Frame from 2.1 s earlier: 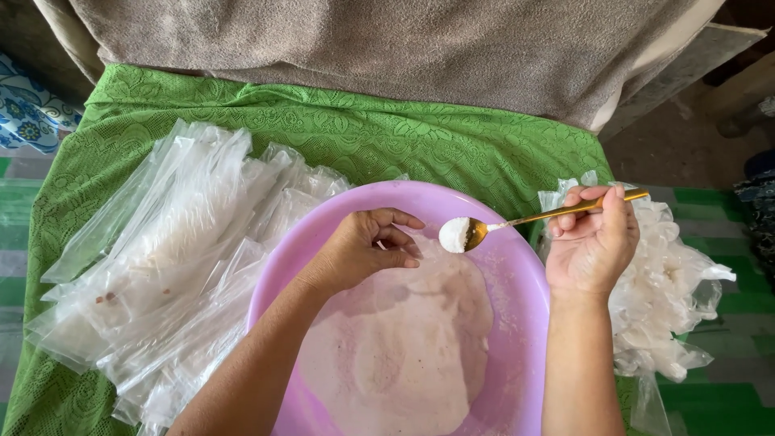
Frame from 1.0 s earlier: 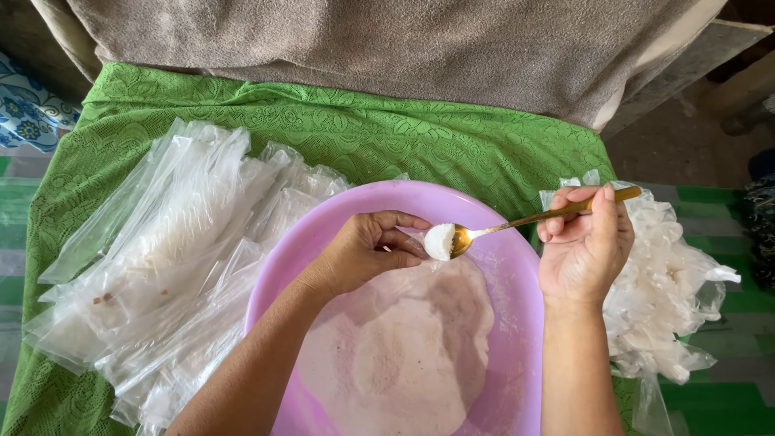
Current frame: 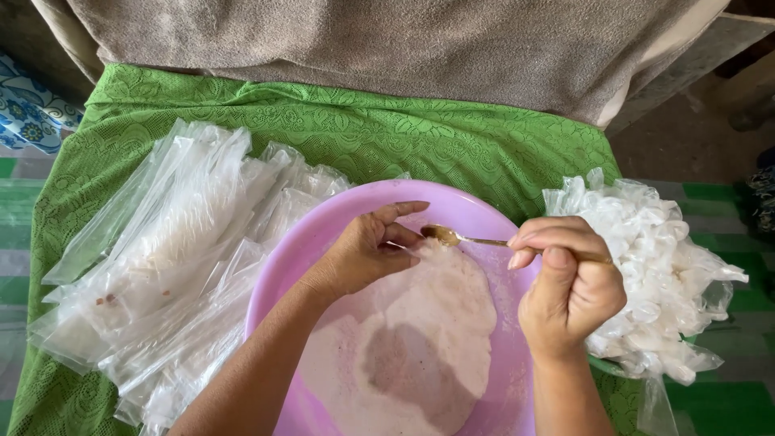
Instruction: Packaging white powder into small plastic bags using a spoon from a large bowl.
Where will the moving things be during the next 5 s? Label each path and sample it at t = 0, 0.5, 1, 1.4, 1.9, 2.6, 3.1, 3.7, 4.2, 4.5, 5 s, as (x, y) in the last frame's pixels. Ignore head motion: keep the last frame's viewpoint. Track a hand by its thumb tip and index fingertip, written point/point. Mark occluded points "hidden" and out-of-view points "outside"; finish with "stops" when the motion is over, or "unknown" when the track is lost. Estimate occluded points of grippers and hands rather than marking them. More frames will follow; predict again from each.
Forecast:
long gold spoon: (509, 245) (510, 229) (481, 244) (453, 246) (493, 233) (560, 217) (550, 220) (553, 239) (557, 262) (483, 246) (446, 257)
small clear plastic bag: (400, 269) (401, 294) (357, 328) (324, 354) (378, 268) (393, 275) (415, 289) (423, 278) (419, 281) (414, 262) (438, 214)
left hand: (417, 263)/(426, 210) (424, 270)/(430, 253) (380, 298)/(378, 303) (343, 324)/(339, 322) (403, 251)/(408, 246) (406, 262)/(410, 262) (440, 290)/(443, 278) (440, 299)/(445, 274) (436, 279)/(439, 269) (431, 261)/(431, 249) (453, 220)/(451, 214)
right hand: (553, 238)/(524, 243) (537, 196)/(519, 206) (494, 206)/(479, 221) (477, 207)/(464, 227) (536, 188)/(517, 198) (641, 191)/(612, 199) (626, 187)/(597, 198) (641, 222)/(612, 224) (646, 271)/(616, 266) (494, 206)/(485, 216) (457, 238)/(463, 207)

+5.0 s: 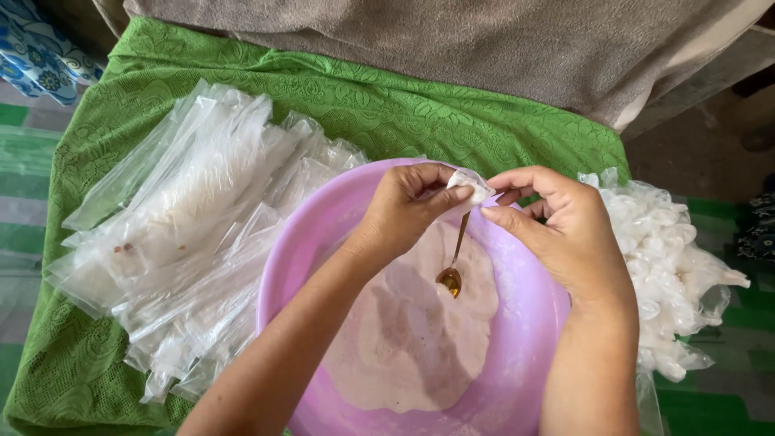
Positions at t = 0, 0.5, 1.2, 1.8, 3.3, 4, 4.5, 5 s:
small clear plastic bag: (463, 188) (454, 200) (544, 228) (526, 214) (515, 193) (443, 196) (446, 162) (464, 175)
left hand: (476, 196)/(474, 190) (463, 201)/(463, 192) (366, 130)/(448, 132) (381, 139)/(466, 152) (472, 236)/(459, 236) (436, 169)/(434, 172) (435, 189)/(435, 165) (439, 195)/(440, 190)
right hand: (481, 211)/(489, 182) (473, 187)/(476, 174) (614, 209)/(602, 190) (598, 199)/(586, 173) (517, 172)/(490, 184) (459, 218)/(459, 201) (450, 194)/(469, 174) (450, 199)/(455, 198)

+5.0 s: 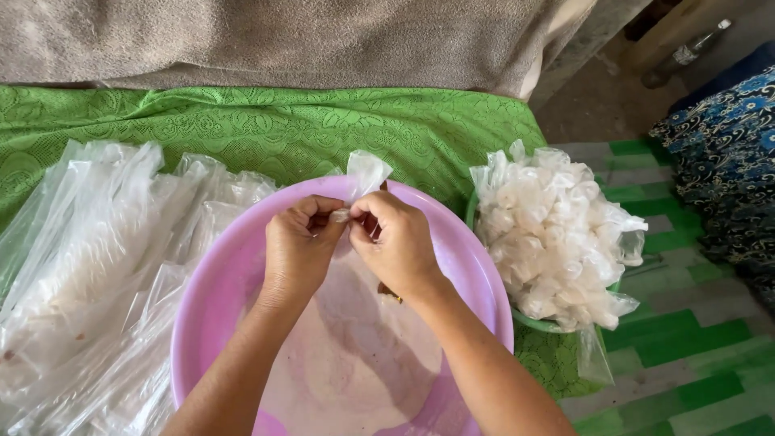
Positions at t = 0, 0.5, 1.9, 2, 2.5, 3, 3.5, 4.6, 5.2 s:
long gold spoon: (387, 248) (387, 248) (380, 222) (381, 222) (413, 217) (483, 144) (444, 144) (378, 248) (378, 248)
small clear plastic bag: (360, 190) (374, 216) hidden hidden hidden hidden hidden hidden hidden
small clear plastic bag: hidden hidden hidden (171, 156) (315, 222) (345, 244) (342, 245) (334, 238) (353, 231)
left hand: (343, 214)/(343, 210) (339, 208)/(383, 217) (187, 171)/(186, 173) (181, 153)/(178, 149) (340, 238)/(322, 211) (352, 258)/(348, 226) (352, 258)/(353, 231) (323, 224)/(335, 216) (242, 213)/(330, 184)
right hand: (349, 219)/(352, 217) (396, 218)/(386, 204) (383, 212)/(395, 189) (385, 204)/(391, 176) (434, 188)/(429, 186) (521, 107)/(515, 102) (461, 103)/(459, 106) (299, 258)/(301, 238) (335, 217)/(327, 208)

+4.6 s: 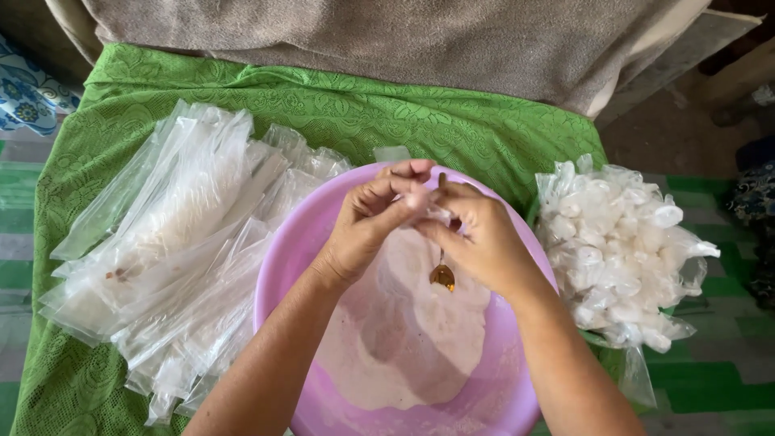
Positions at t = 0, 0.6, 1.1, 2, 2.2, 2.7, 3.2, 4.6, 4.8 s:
small clear plastic bag: (430, 212) (461, 204) (485, 161) (411, 241) (428, 227) (428, 180) (437, 211) (690, 239) (690, 239)
left hand: (424, 197)/(432, 193) (363, 175)/(427, 165) (437, 220)/(446, 234) (420, 200)/(418, 203) (444, 225)/(432, 219) (415, 197)/(415, 193) (440, 206)/(441, 221) (436, 265)/(441, 244) (426, 249)/(431, 230)
right hand: (397, 224)/(399, 207) (447, 189)/(441, 180) (448, 183)/(433, 176) (430, 232)/(425, 227) (454, 204)/(453, 201) (419, 212)/(427, 205) (444, 206)/(448, 205) (473, 226)/(462, 218) (428, 232)/(420, 225)

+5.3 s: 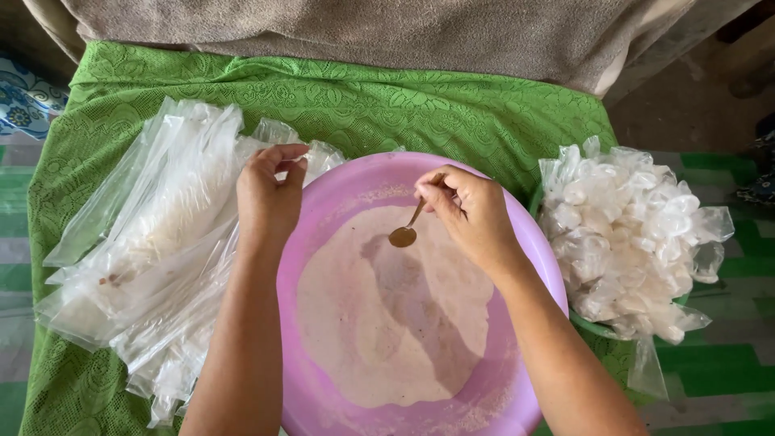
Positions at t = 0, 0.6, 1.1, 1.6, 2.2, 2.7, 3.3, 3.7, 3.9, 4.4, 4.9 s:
long gold spoon: (420, 208) (434, 206) (430, 212) (430, 212) (442, 208) (531, 182) (601, 156) (603, 155) (598, 154) (602, 128) (608, 115)
small clear plastic bag: hidden hidden hidden (273, 160) (428, 165) (409, 215) (439, 234) (442, 236) (437, 234) (439, 221) (435, 215)
left hand: (300, 164)/(304, 150) (269, 168)/(272, 154) (281, 175)/(279, 169) (273, 126)/(257, 137) (440, 185)/(426, 116) (419, 222)/(424, 189) (438, 237)/(443, 186) (436, 226)/(441, 178) (433, 210)/(437, 167) (430, 198)/(423, 156) (427, 194)/(423, 154)
right hand: (419, 186)/(413, 186) (449, 178)/(437, 185) (443, 178)/(437, 184) (442, 179)/(435, 185) (469, 184)/(459, 172) (602, 145)/(595, 136) (717, 102)/(698, 100) (719, 90)/(699, 85) (710, 86)/(689, 80) (730, 57)/(706, 50) (747, 37)/(718, 35)

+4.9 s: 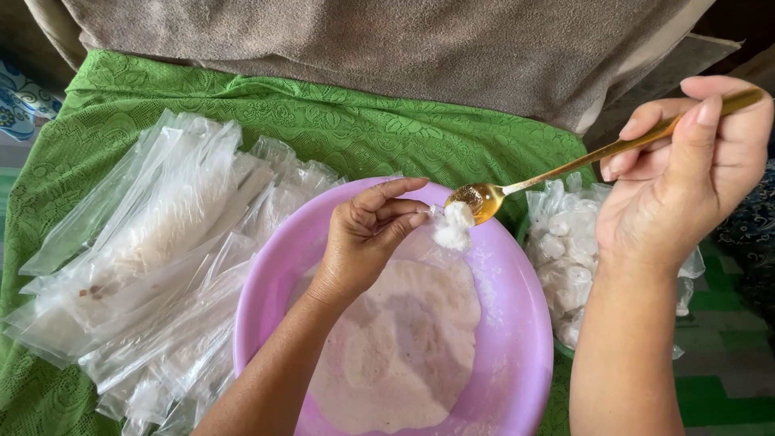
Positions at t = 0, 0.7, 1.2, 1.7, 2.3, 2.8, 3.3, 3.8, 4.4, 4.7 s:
long gold spoon: (593, 157) (481, 263) (482, 270) (465, 260) (462, 243) (453, 242) (562, 241) (556, 348) (473, 344) (474, 353)
small clear plastic bag: (430, 240) (440, 248) (445, 246) (430, 246) (402, 220) (406, 223) (392, 279) (402, 306) (388, 300) (386, 342)
left hand: (423, 219)/(421, 181) (431, 229)/(437, 189) (438, 229)/(423, 220) (410, 242)/(404, 242) (414, 218)/(410, 235) (402, 241)/(399, 229) (390, 295)/(350, 303) (422, 321)/(421, 309) (403, 312)/(388, 327) (392, 354)/(392, 344)
right hand: (711, 101)/(687, 97) (453, 234)/(446, 238) (466, 230)/(470, 231) (462, 230)/(460, 232) (484, 203)/(469, 219) (479, 205)/(466, 221) (653, 207)/(624, 226) (626, 363)/(574, 337) (496, 334)/(477, 343) (497, 349)/(480, 351)

